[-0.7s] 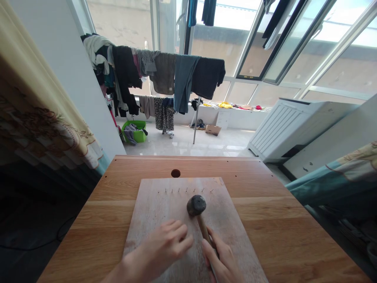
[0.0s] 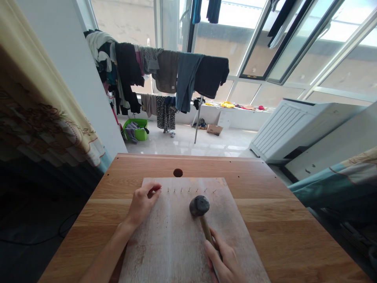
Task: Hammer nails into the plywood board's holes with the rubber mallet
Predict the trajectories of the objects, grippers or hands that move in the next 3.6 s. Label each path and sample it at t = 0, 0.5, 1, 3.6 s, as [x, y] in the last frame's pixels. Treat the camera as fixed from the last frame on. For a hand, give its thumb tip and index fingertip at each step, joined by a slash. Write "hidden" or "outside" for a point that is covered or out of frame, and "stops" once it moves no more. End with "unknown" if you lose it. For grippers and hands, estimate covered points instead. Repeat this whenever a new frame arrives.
black rubber mallet: [204, 225] [197, 221] [167, 202] [228, 234]
plywood board: [187, 230] [187, 230] [187, 230] [237, 228]
small metal nail: [161, 190] [161, 190] [161, 190] [166, 184]
left hand: [159, 190]/[161, 190] [160, 190]/[163, 190] [158, 192]/[162, 184] [197, 253]/[199, 238]
right hand: [206, 241]/[201, 231] [199, 233]/[197, 224] [168, 209]/[165, 207] unknown

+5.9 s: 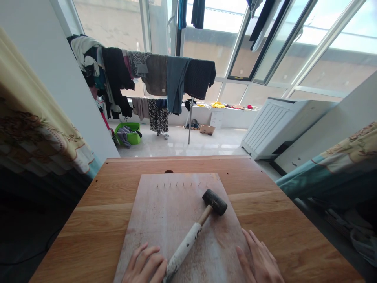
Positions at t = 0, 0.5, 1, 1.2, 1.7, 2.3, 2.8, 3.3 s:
small metal nail: [157, 186] [157, 186] [157, 186] [157, 186] [152, 197] hidden hidden hidden
small metal nail: [164, 186] [164, 186] [164, 186] [164, 186] [164, 186] [157, 195] hidden hidden
small metal nail: [170, 186] [170, 186] [170, 186] [170, 186] [170, 186] [170, 186] [170, 186] [165, 196]
small metal nail: [184, 185] [184, 185] [184, 185] [184, 185] [184, 185] [184, 185] [184, 185] [176, 195]
small metal nail: [191, 185] [191, 185] [191, 185] [191, 185] [191, 185] [191, 185] [182, 194] hidden
small metal nail: [199, 185] [199, 185] [199, 185] [199, 185] [199, 185] [191, 193] hidden hidden
right hand: [246, 260]/[237, 239] [242, 241]/[240, 225] [238, 220]/[233, 213] [218, 189]/[214, 188] [196, 192]/[196, 185] [190, 195]/[190, 188] [184, 198]/[184, 192] [176, 199]/[176, 191]

